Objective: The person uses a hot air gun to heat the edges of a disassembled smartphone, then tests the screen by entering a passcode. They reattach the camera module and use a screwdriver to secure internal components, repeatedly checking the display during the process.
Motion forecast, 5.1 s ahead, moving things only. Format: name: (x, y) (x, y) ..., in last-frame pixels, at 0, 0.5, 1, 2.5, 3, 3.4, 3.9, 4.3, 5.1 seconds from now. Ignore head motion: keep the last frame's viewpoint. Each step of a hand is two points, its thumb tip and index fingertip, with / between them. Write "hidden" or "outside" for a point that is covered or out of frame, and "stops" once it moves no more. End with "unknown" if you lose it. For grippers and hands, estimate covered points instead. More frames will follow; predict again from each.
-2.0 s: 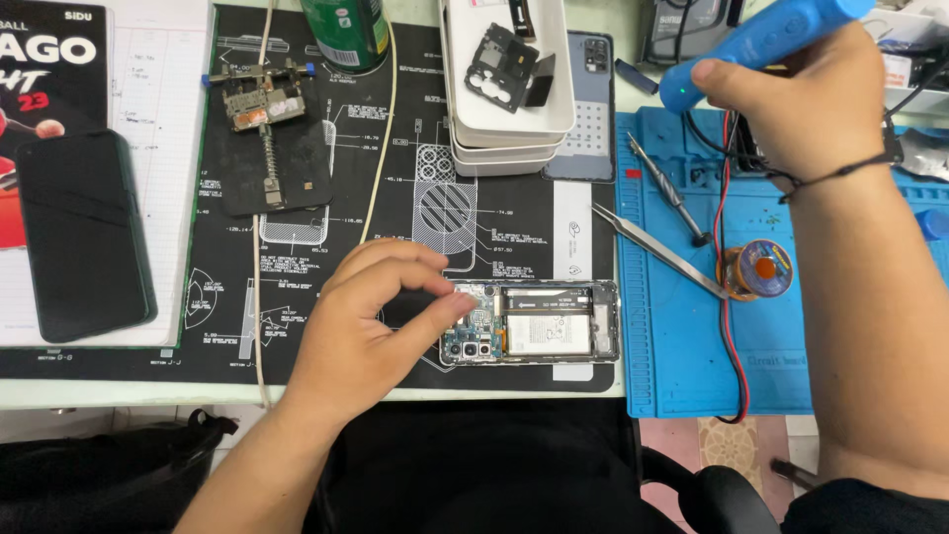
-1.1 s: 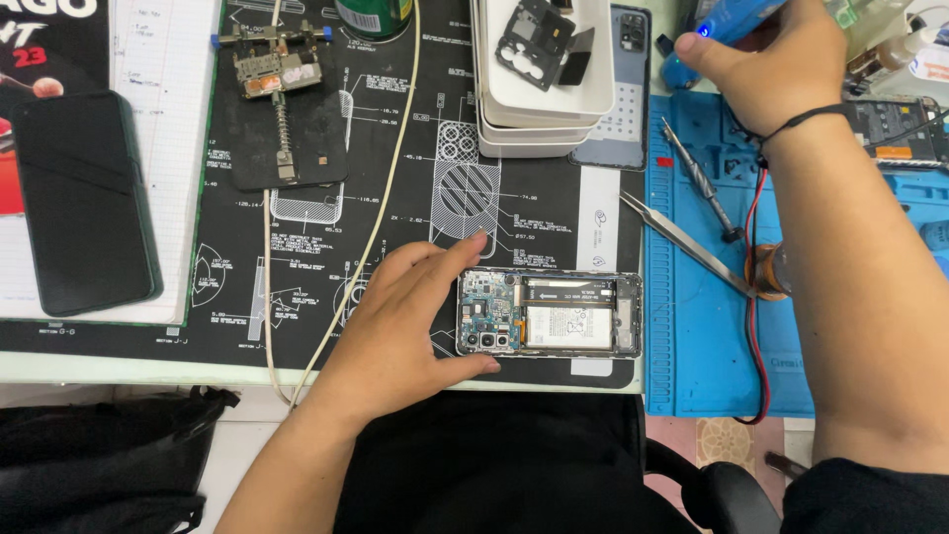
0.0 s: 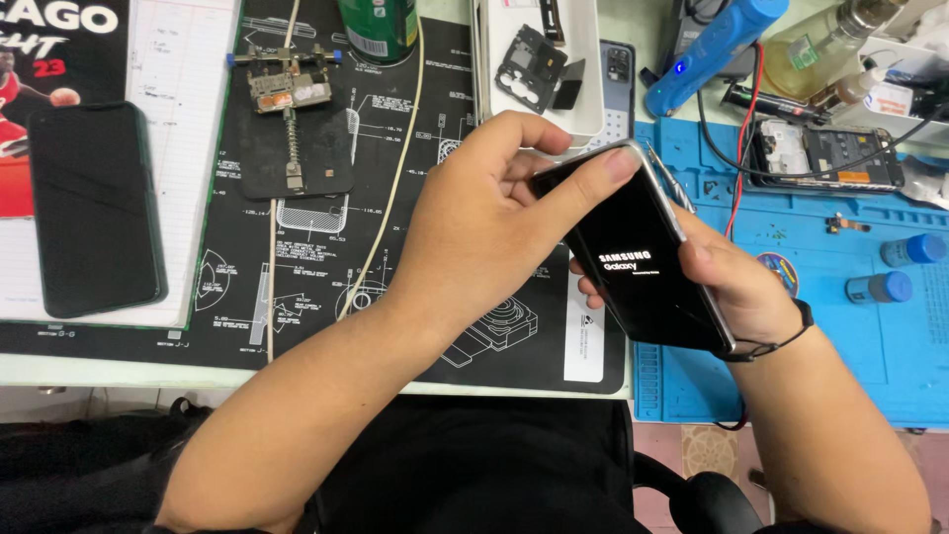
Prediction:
blue handheld rotary tool: (712, 49) (712, 49) (712, 49) (712, 49) (712, 49) (712, 49) (716, 48) (871, 119) (631, 501)
disassembled smartphone: (638, 255) (675, 250) (644, 274) (534, 296) (531, 300) (529, 303) (532, 302) (528, 301) (521, 297)
left hand: (614, 172)/(584, 161) (591, 210)/(561, 169) (566, 295)/(537, 237) (496, 342)/(442, 205) (490, 343)/(449, 220) (492, 349)/(449, 239) (496, 350)/(459, 235) (489, 347)/(450, 234) (575, 429)/(618, 351)
right hand: (698, 253)/(592, 208) (776, 239)/(634, 212) (755, 260)/(625, 234) (542, 346)/(528, 272) (819, 151)/(836, 154) (825, 141)/(818, 176) (704, 37)/(745, 11) (864, 122)/(862, 104) (619, 477)/(605, 451)

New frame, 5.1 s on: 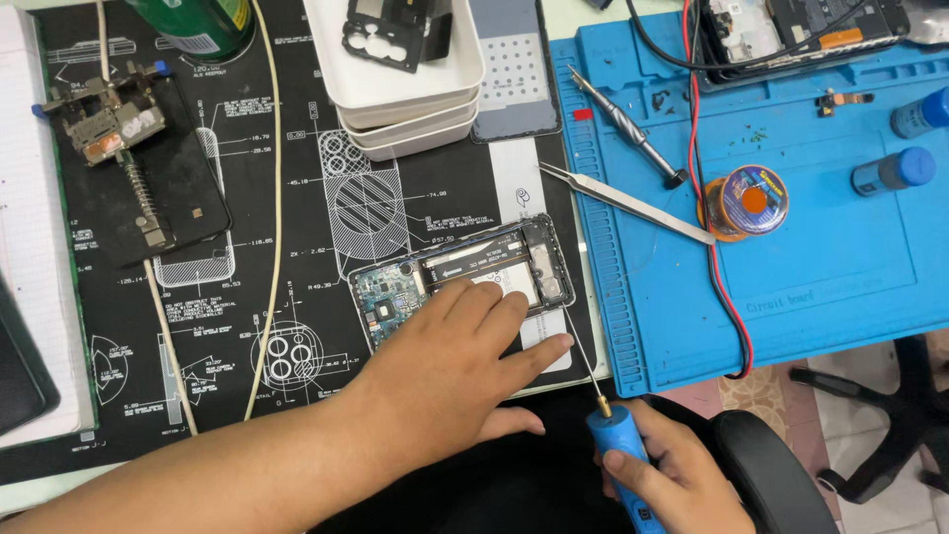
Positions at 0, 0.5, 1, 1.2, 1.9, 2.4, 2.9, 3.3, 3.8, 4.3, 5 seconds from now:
blue handheld rotary tool: (630, 472) (625, 475) (619, 478) (617, 478) (608, 482) (604, 487) (631, 494) (632, 489) stops
left hand: (529, 439)/(563, 343) (526, 451)/(572, 330) (537, 444)/(587, 334) (540, 443)/(592, 335) (536, 444)/(582, 342) (531, 449)/(577, 349) (537, 452)/(589, 345) (544, 444)/(584, 347) (544, 444)/(578, 339) (541, 449)/(573, 331) (538, 448)/(582, 336)
right hand: (609, 455)/(596, 423) (602, 453)/(589, 408) (598, 450)/(587, 406) (597, 448)/(584, 413) (590, 454)/(580, 415) (582, 460)/(573, 422) (619, 491)/(591, 405) (620, 477)/(593, 405) (619, 470)/(591, 406) (615, 457)/(597, 435) (617, 464)/(600, 434)

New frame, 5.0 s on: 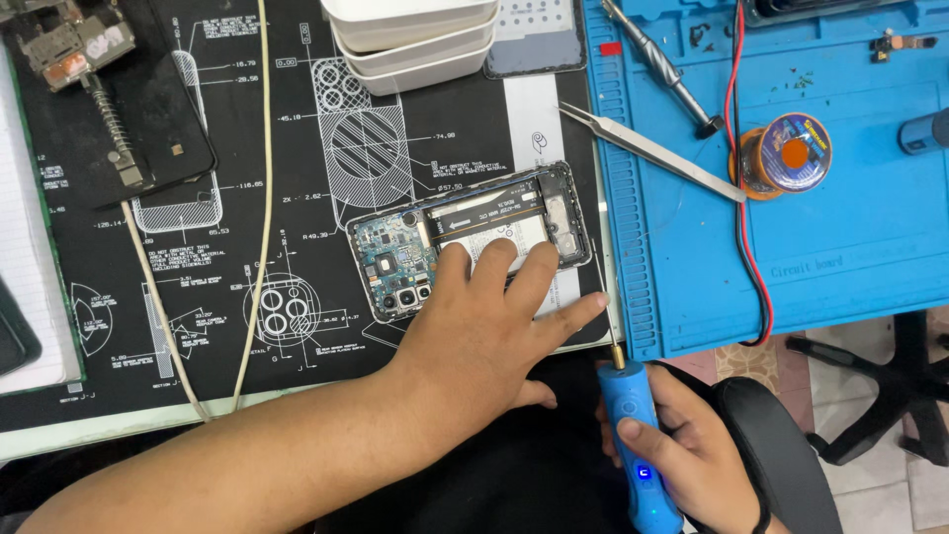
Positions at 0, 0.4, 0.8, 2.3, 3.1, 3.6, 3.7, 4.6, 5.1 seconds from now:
blue handheld rotary tool: (638, 446) (638, 444) (633, 437) (624, 436) (727, 366) (683, 372) (684, 371) (678, 371) (675, 368)
left hand: (545, 409)/(599, 294) (545, 409)/(591, 290) (549, 406)/(600, 287) (556, 400)/(587, 274) (598, 377)/(637, 236) (598, 372)/(619, 235) (596, 371)/(616, 239) (587, 381)/(607, 235) (586, 375)/(607, 237)
right hand: (624, 425)/(606, 394) (622, 423)/(603, 389) (621, 410)/(602, 391) (608, 404)/(591, 384) (692, 356)/(702, 290) (643, 352)/(658, 296) (644, 353)/(661, 297) (628, 343)/(655, 288) (627, 340)/(657, 292)

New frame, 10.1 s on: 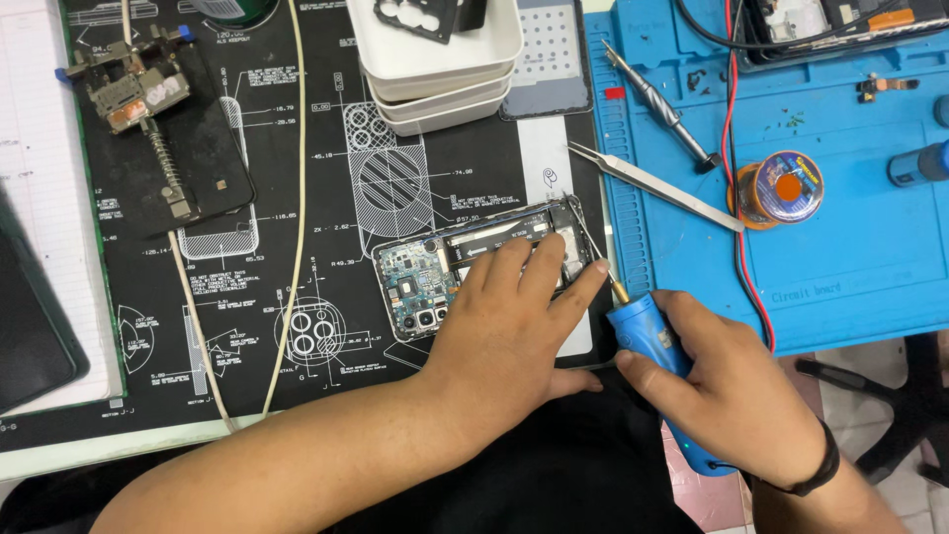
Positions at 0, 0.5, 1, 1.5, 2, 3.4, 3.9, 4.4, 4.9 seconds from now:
blue handheld rotary tool: (666, 383) (660, 386) (651, 393) (626, 397) (625, 394) (615, 402) stops
left hand: (592, 391)/(600, 261) (582, 398)/(596, 268) (570, 408)/(587, 289) (542, 398)/(562, 284) (547, 397)/(563, 286) (565, 384)/(574, 293) (565, 379)/(574, 285) (566, 386)/(570, 283) (561, 391)/(564, 281)
right hand: (624, 361)/(644, 310) (613, 361)/(637, 307) (611, 374)/(625, 313) (580, 377)/(593, 326) (578, 369)/(599, 333) (573, 377)/(582, 328) (571, 371)/(589, 334) (572, 371)/(583, 328) (572, 373)/(583, 326)

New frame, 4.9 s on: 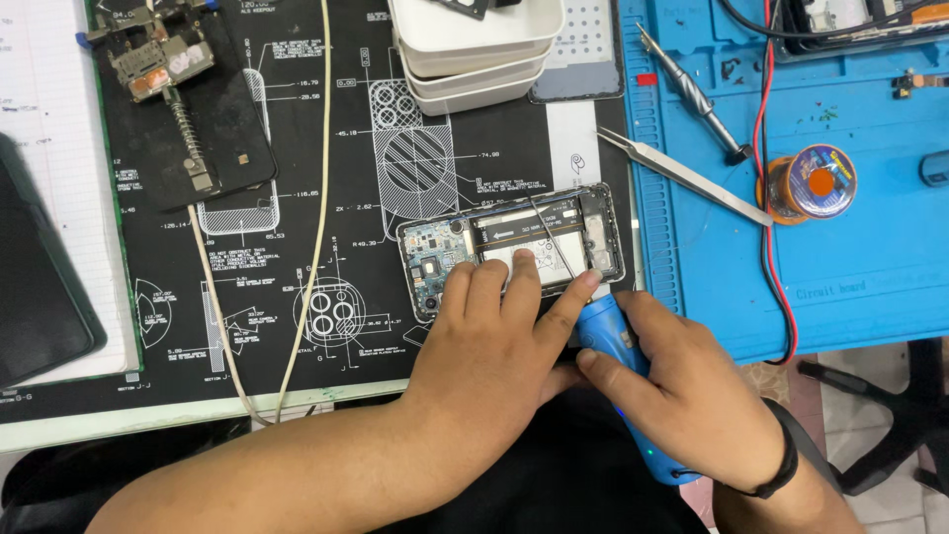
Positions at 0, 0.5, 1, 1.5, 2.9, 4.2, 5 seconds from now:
blue handheld rotary tool: (630, 387) (629, 385) (614, 394) (576, 402) outside outside outside
disassembled smartphone: (510, 254) (508, 253) (507, 261) (498, 261) (503, 268) (660, 225) (614, 160)
left hand: (581, 380)/(589, 269) (584, 377)/(593, 262) (483, 357)/(400, 202) (499, 350)/(450, 244) (486, 333)/(394, 227) (684, 298)/(658, 76) (573, 219)/(466, 32)
right hand: (591, 362)/(601, 316) (591, 359)/(605, 313) (585, 367)/(588, 316) (563, 376)/(562, 325) outside (620, 288)/(583, 150) (739, 123)/(522, 110)

